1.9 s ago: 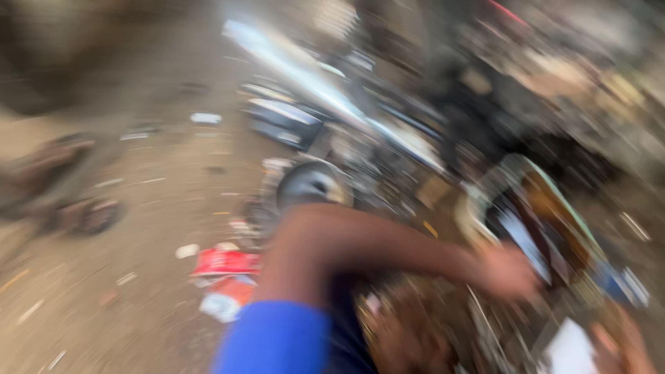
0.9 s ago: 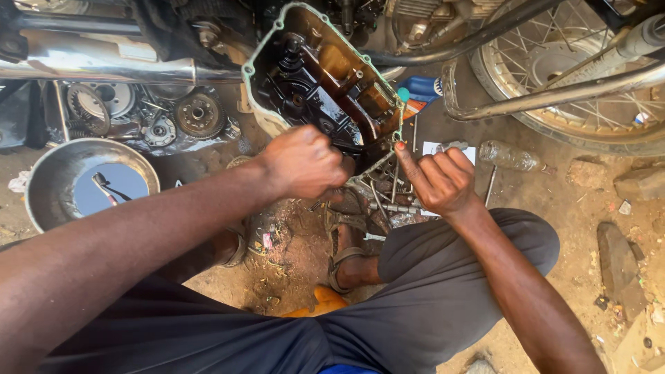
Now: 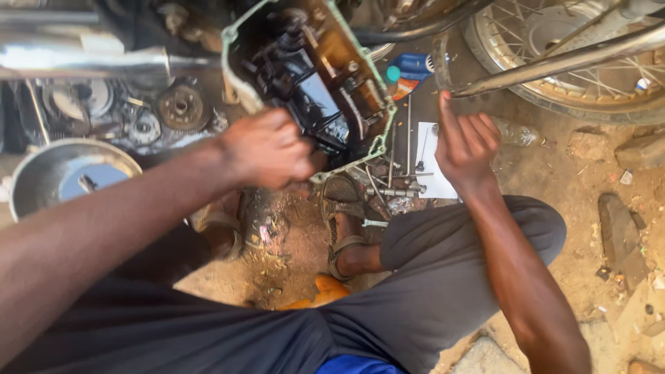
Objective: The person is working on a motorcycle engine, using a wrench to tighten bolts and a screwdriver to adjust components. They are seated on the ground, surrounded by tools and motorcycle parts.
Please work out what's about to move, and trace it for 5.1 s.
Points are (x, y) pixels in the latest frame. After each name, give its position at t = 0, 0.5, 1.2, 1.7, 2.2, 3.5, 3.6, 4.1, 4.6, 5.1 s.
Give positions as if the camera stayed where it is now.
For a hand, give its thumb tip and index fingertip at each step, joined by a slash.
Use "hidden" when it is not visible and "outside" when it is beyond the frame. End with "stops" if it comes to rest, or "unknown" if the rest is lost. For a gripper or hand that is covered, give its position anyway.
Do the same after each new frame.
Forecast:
small metal scraper blade: hidden (413, 128) (368, 137) (380, 107) (380, 115) (377, 139) (381, 128) (372, 153) (374, 140) (378, 132)
left hand: (303, 200)/(283, 166) (304, 193)/(262, 164) (306, 193)/(279, 151) (303, 192)/(268, 154) (295, 184)/(273, 161) (295, 173)/(292, 159) (291, 173)/(277, 162) (304, 182)/(279, 157) (310, 191)/(282, 157) (312, 191)/(293, 153)
right hand: (439, 123)/(438, 111) (424, 134)/(424, 122) (387, 133)/(390, 132) (396, 120)/(398, 119) (394, 123)/(395, 121) (391, 139)/(385, 129) (397, 131)/(392, 120) (389, 144)/(382, 137) (392, 138)/(384, 127) (391, 139)/(386, 129)

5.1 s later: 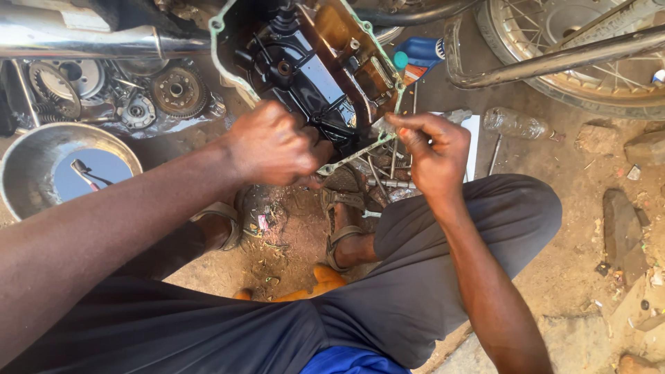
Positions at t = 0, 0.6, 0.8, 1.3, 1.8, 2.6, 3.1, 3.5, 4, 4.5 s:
engine clutch cover with green gasket: (306, 76) (306, 68) (300, 65) (299, 68) (301, 70) (308, 75) (301, 65) stops
small metal scraper blade: (382, 125) (428, 110) (418, 105) (379, 64) (384, 84) (392, 118) (399, 107) (380, 62) (393, 92) (392, 106)
left hand: (312, 185)/(292, 144) (287, 191)/(241, 161) (286, 181)/(276, 151) (279, 189)/(249, 175) (283, 180)/(253, 170) (274, 186)/(252, 170) (280, 185)/(245, 164) (286, 187)/(257, 168) (287, 185)/(256, 170) (294, 180)/(249, 164)
right hand: (396, 132)/(391, 122) (433, 113)/(437, 102) (426, 110)/(429, 94) (388, 65)/(389, 48) (392, 83)/(393, 79) (402, 122)/(405, 120) (408, 108)/(412, 93) (391, 65)/(391, 49) (396, 88)/(401, 79) (401, 95)/(400, 94)

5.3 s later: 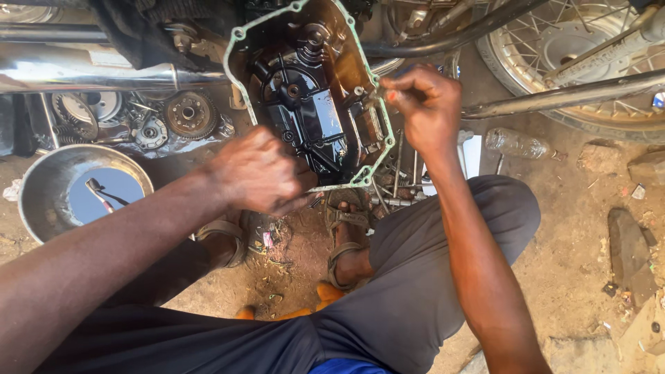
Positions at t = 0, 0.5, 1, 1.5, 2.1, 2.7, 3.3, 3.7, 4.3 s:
small metal scraper blade: (378, 92) (376, 92) (391, 125) (389, 146) (378, 163) (382, 158) (382, 160) (380, 162) (376, 169)
left hand: (290, 204)/(252, 189) (290, 205)/(258, 191) (297, 207)/(259, 193) (300, 208)/(265, 193) (311, 201)/(276, 191) (319, 205)/(280, 193) (319, 206)/(282, 194) (320, 203)/(286, 191) (318, 200)/(285, 190)
right hand: (389, 94)/(389, 88) (387, 93)/(387, 90) (398, 127)/(403, 119) (394, 148)/(397, 142) (389, 157)/(391, 148) (390, 159)/(392, 148) (393, 163)/(392, 156) (388, 164)/(389, 155) (388, 171)/(385, 161)

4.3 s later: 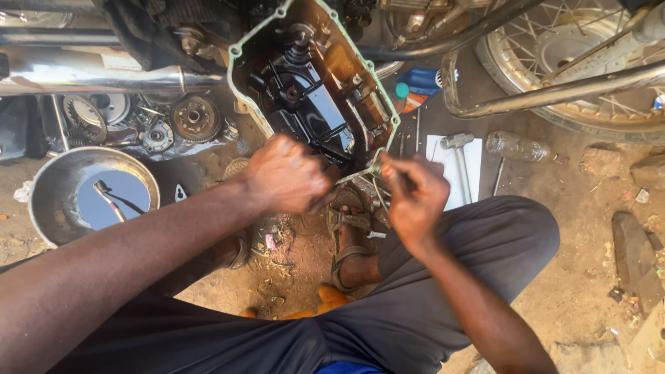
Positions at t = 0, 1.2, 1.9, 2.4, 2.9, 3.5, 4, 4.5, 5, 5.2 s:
small metal scraper blade: (375, 166) (388, 159) (415, 136) hidden hidden hidden hidden hidden hidden hidden
left hand: (319, 198)/(287, 188) (323, 203)/(279, 189) (321, 199)/(281, 188) (318, 192)/(306, 191) (323, 193)/(311, 189) (318, 188)/(303, 187) (314, 187)/(299, 187) (312, 186)/(294, 185) (312, 193)/(285, 186) (314, 196)/(282, 187)
right hand: (387, 168)/(385, 159) (396, 153)/(400, 155) (418, 133)/(423, 132) (392, 180)/(388, 173) (400, 177)/(395, 160) (402, 174)/(392, 160) (392, 176)/(390, 162) (404, 166)/(395, 153) (399, 172)/(392, 154) (399, 172)/(391, 155)

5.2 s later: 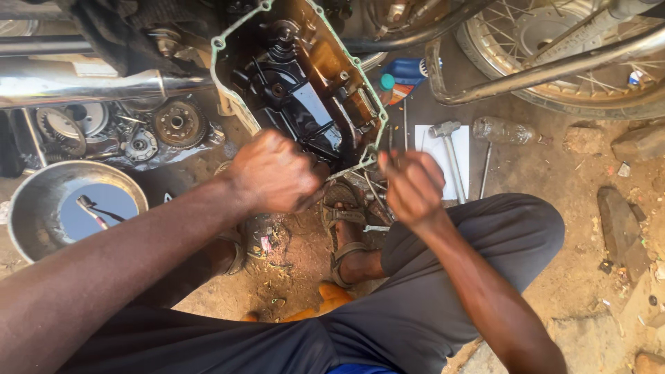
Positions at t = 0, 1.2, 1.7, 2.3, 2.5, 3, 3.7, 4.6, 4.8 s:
engine clutch cover with green gasket: (299, 87) (297, 90) (308, 106) (311, 106) (307, 105) stops
left hand: (308, 194)/(274, 187) (286, 194)/(244, 187) (228, 170)/(237, 181) (331, 209)/(328, 144) (329, 193)/(328, 140) (295, 192)/(304, 167) (291, 201)/(273, 203) (281, 199)/(263, 205) (285, 196)/(283, 182)
right hand: (392, 163)/(383, 146) (399, 151)/(401, 154) (374, 152)/(376, 145) (369, 161)/(370, 158) (361, 172)/(362, 165) (373, 152)/(366, 144) (384, 148)/(377, 137) (398, 137)/(389, 116) (402, 131)/(390, 111)

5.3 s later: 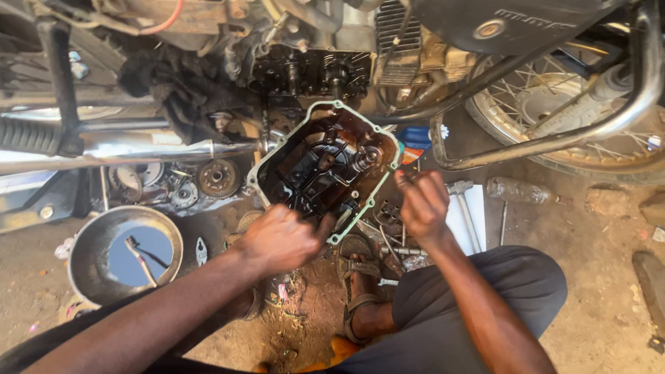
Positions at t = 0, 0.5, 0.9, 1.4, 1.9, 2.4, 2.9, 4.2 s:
small metal scraper blade: hidden hidden hidden hidden (408, 157) (383, 138) (383, 152) (401, 171)
left hand: (308, 242)/(321, 210) (301, 244)/(312, 225) (302, 242)/(323, 212) (300, 246)/(310, 228) (301, 255)/(281, 228) (276, 250)/(243, 232) (272, 246)/(247, 228) (272, 237)/(258, 232)
right hand: (407, 187)/(394, 178) (403, 190)/(392, 182) (399, 191)/(392, 190) (404, 190)/(397, 182) (416, 161)/(418, 150) (395, 141)/(389, 128) (397, 159)/(389, 147) (415, 184)/(410, 167)

